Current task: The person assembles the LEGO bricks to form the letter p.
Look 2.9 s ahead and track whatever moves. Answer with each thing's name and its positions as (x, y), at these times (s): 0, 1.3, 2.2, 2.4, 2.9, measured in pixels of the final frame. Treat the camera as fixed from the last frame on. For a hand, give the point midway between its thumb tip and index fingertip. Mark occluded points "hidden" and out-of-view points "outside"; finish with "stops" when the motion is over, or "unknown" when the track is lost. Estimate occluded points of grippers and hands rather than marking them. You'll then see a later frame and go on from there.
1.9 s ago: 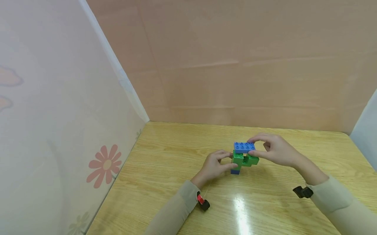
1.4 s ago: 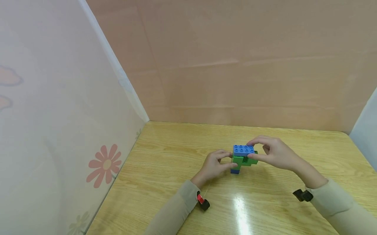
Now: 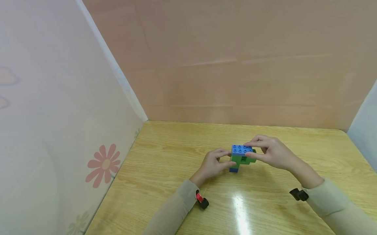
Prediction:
long blue LEGO brick: (242, 150) (243, 150) (238, 138) (235, 136) (232, 137)
green and blue LEGO assembly: (238, 161) (238, 161) (235, 154) (233, 152) (231, 151)
left hand: (239, 160) (237, 164) (235, 162) (233, 160) (231, 158)
right hand: (250, 153) (260, 155) (254, 144) (251, 142) (247, 142)

